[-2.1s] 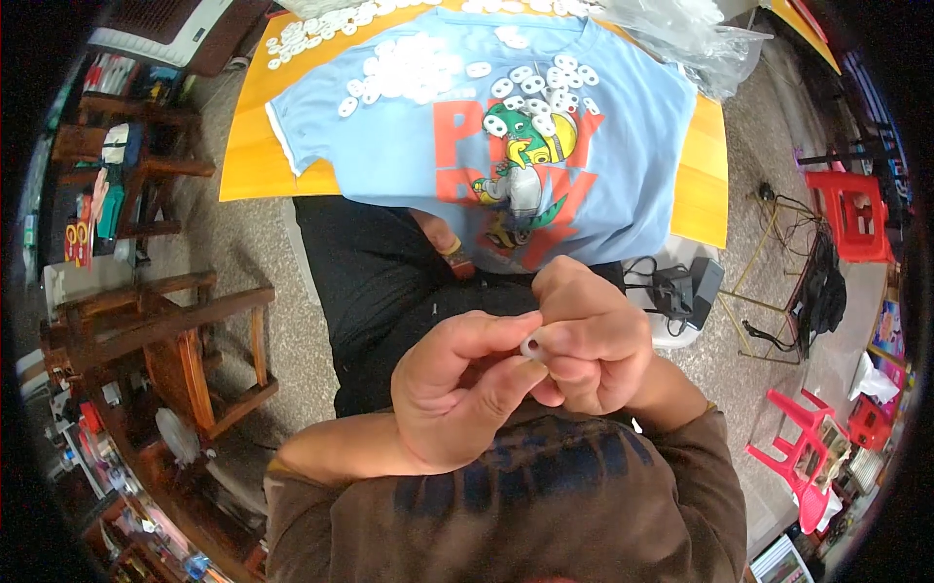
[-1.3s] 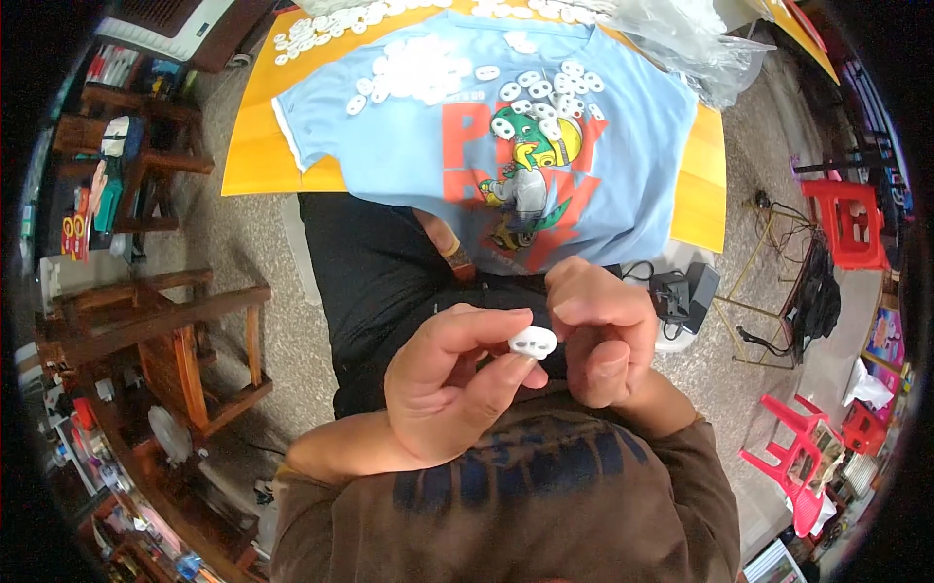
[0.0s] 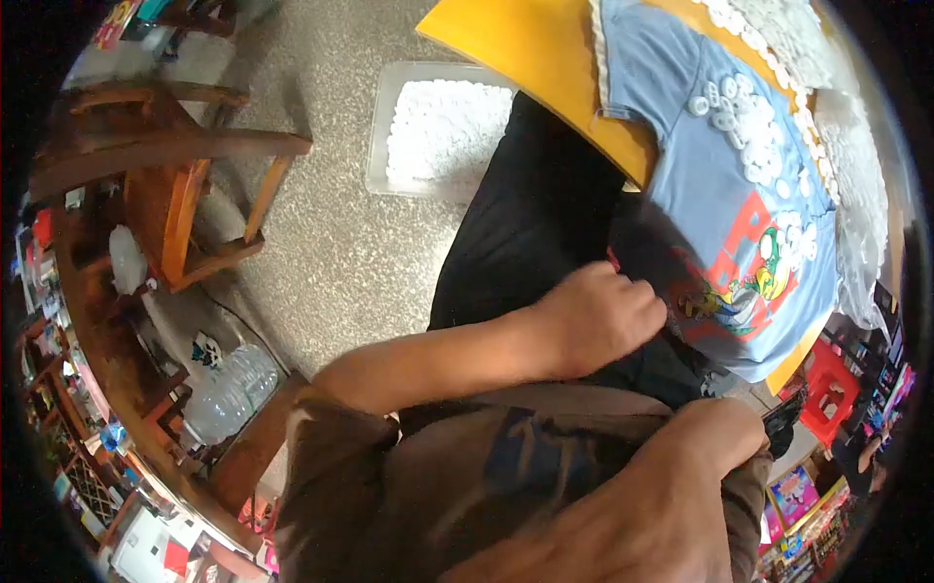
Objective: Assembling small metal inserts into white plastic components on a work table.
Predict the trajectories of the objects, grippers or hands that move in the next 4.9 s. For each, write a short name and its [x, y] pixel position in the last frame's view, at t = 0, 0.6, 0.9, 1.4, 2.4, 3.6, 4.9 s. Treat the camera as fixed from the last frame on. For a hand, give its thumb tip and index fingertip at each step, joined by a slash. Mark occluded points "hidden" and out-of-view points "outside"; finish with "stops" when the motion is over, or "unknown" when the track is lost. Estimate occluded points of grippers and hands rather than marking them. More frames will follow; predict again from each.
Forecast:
small metal spring: hidden hidden [569, 33] [569, 33] [552, 40] hidden [737, 335]
left hand: [637, 326]/[645, 313] [400, 151]/[387, 127] [395, 79]/[379, 57] [578, 22]/outside [592, 26]/[606, 10] outside [758, 252]/[785, 250]

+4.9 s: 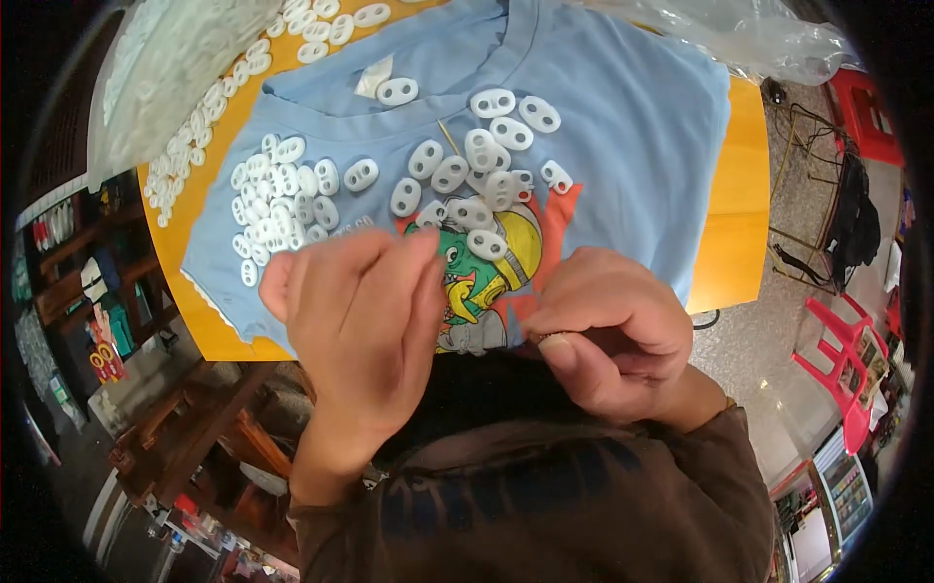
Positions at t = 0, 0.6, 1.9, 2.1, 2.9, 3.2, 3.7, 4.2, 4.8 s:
small metal spring: [552, 334] hidden [495, 377] [493, 378] [485, 382] [484, 373] [445, 368] [407, 362] [440, 392]
white plastic cord lock plunger: hidden hidden [447, 444] [450, 441] [427, 434] [425, 421] [409, 398] [337, 420] [375, 458]
white oval two-hole housing: [430, 216] [430, 216] [430, 216] [430, 216] [430, 216] [430, 216] [430, 216] [434, 291] [442, 393]
left hand: [424, 273]/[431, 238] [422, 229]/[423, 212] [447, 445]/[424, 436] [448, 441]/[428, 436] [425, 439]/[407, 426] [425, 428]/[405, 413] [411, 405]/[392, 391] [330, 424]/[319, 402] [369, 464]/[351, 431]
right hand: [538, 348]/[538, 334] [536, 329]/[538, 324] [487, 459]/[462, 452] [487, 457]/[465, 448] [450, 458]/[430, 439] [453, 448]/[437, 426] [429, 413]/[417, 401] [441, 270]/[406, 252] [422, 435]/[394, 395]

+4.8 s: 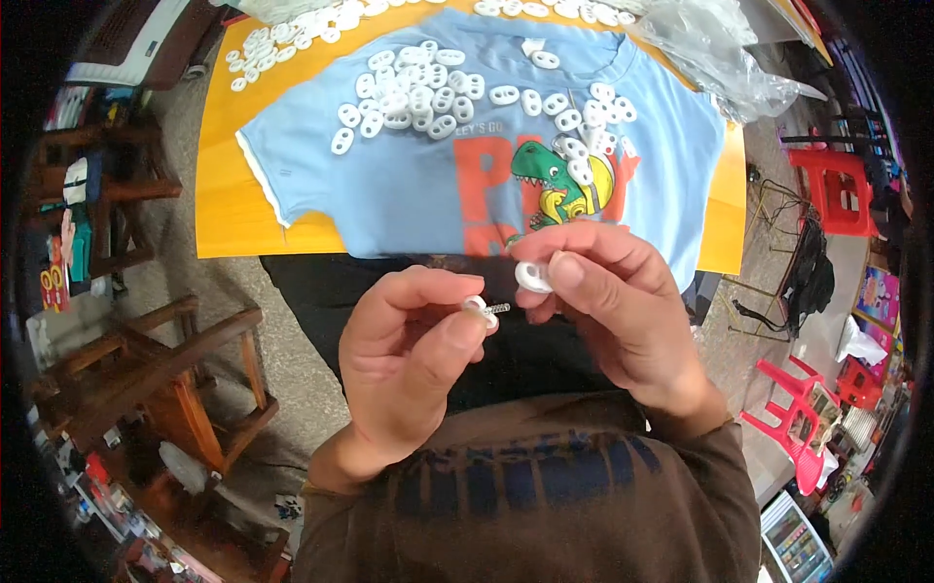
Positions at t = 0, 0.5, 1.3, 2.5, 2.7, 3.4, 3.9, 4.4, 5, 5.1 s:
small metal spring: [499, 308] [530, 308] hidden hidden hidden hidden hidden [536, 323] [528, 299] [531, 303]
white plastic cord lock plunger: [482, 312] [520, 313] [515, 314] [540, 344] [538, 344] [523, 349] [527, 346] [530, 342] [527, 318] [523, 320]
white oval two-hole housing: [533, 277] [552, 292] [530, 303] [550, 325] [548, 327] [526, 330] [537, 322] [547, 302] [549, 267] [551, 268]
left hand: [471, 320]/[460, 278] [512, 322]/[504, 289] [514, 328]/[497, 297] [528, 357]/[525, 293] [526, 362]/[521, 299] [520, 360]/[490, 317] [525, 353]/[500, 321] [520, 347]/[509, 323] [533, 327]/[519, 301] [529, 328]/[514, 304]
right hand: [563, 261]/[525, 237] [578, 300]/[544, 265] [547, 328]/[539, 283] [551, 366]/[543, 306] [559, 365]/[542, 309] [553, 348]/[533, 314] [554, 336]/[544, 307] [559, 317]/[554, 281] [582, 271]/[552, 243] [582, 271]/[550, 244]

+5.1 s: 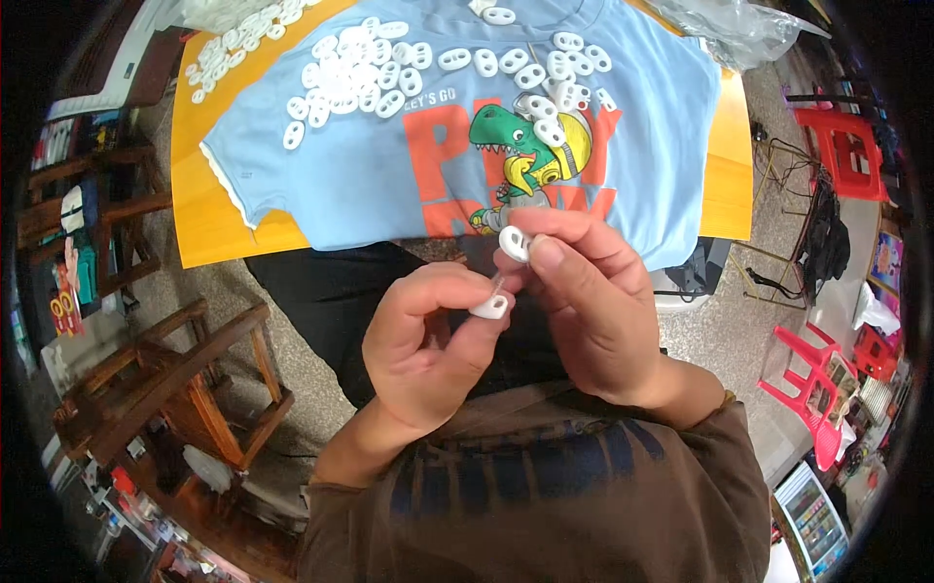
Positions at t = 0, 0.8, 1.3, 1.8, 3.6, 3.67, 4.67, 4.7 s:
white plastic cord lock plunger: [490, 306] [460, 283] [479, 270] [469, 290] [513, 331] [516, 335] [524, 353] [524, 352]
white oval two-hole housing: [517, 245] [511, 259] [510, 258] [508, 259] [521, 310] [524, 314] [525, 337] [524, 337]
left hand: [501, 313]/[477, 289] [462, 294]/[449, 278] [465, 286]/[465, 260] [469, 294]/[461, 266] [497, 345]/[491, 267] [500, 352]/[495, 272] [523, 369]/[507, 311] [522, 364]/[505, 309]
right hand: [553, 246]/[515, 218] [540, 261]/[517, 238] [538, 262]/[519, 233] [535, 265]/[515, 236] [519, 353]/[520, 292] [521, 357]/[521, 295] [546, 376]/[515, 331] [543, 374]/[512, 334]

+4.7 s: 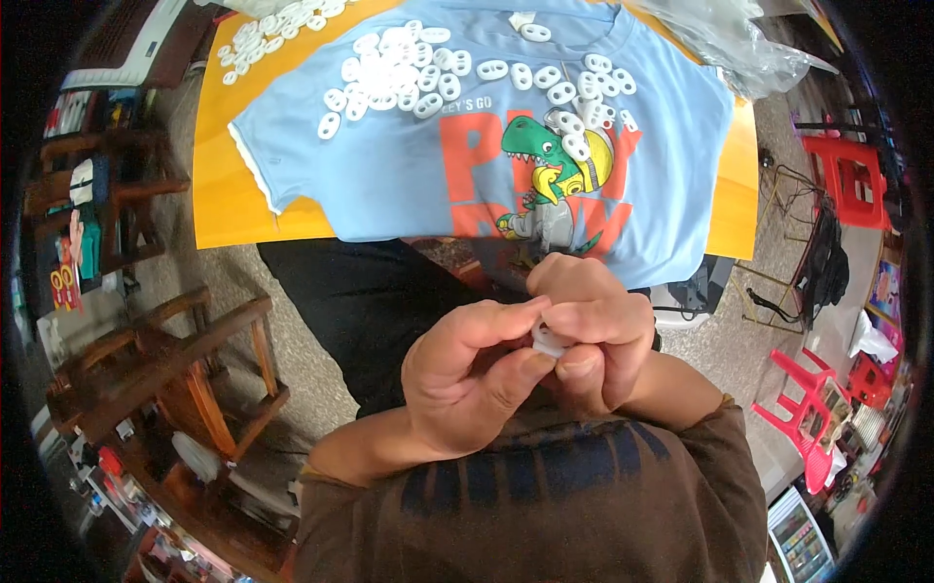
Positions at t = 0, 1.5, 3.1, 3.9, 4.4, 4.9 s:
left hand: [542, 360]/[531, 306] [279, 310]/[259, 299] [623, 168]/[596, 129] [369, 227]/[353, 176] [271, 201]/[254, 177] [280, 199]/[266, 171]
right hand: [565, 368]/[542, 327] outside/[308, 571] [424, 465]/[367, 480] [398, 343]/[375, 314] [292, 165]/[288, 154] [293, 151]/[294, 140]

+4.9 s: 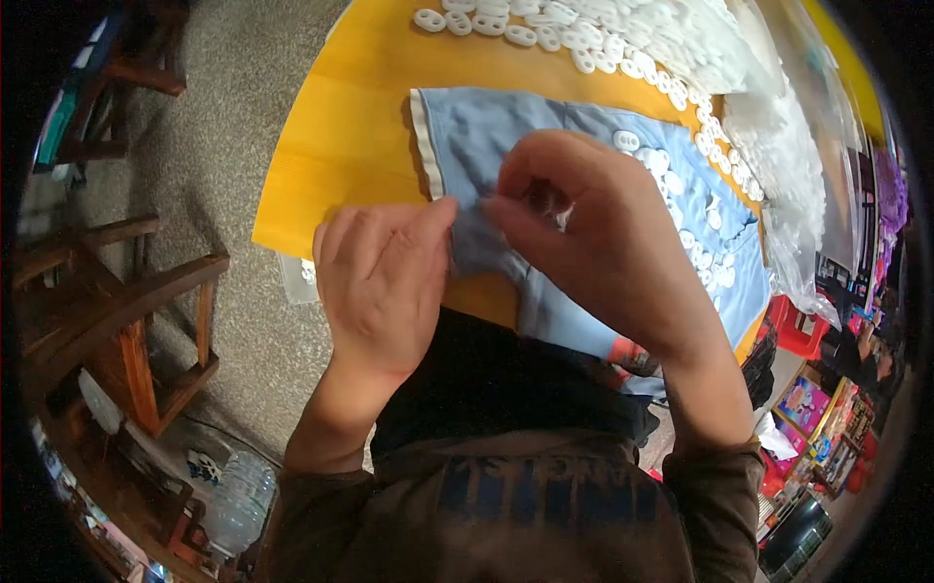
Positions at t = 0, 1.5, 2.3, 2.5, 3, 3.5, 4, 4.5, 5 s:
small metal spring: hidden [637, 469] [625, 459] [624, 450] [617, 413] [609, 376] [626, 409] [639, 437] [634, 439]
white plastic cord lock plunger: hidden [623, 465] [614, 453] [613, 442] [580, 388] [602, 374] [617, 407] [631, 436] [632, 448]
white oval two-hole housing: [685, 324] [685, 324] [685, 324] [685, 324] [685, 324] [683, 322] [703, 312] [659, 416] [657, 445]
left hand: [432, 236]/[450, 200] [612, 468]/[626, 457] [607, 458]/[616, 445] [603, 447]/[614, 437] [575, 393]/[581, 380] [601, 376]/[597, 365] [614, 407]/[615, 392] [626, 438]/[630, 416] [628, 452]/[627, 435]
right hand: [516, 210]/[528, 201] [637, 475]/[656, 468] [626, 465]/[648, 455] [628, 455]/[649, 447] [622, 408]/[638, 395] [677, 337]/[696, 321] [681, 337]/[699, 325] [671, 412]/[655, 395] [666, 445]/[657, 430]

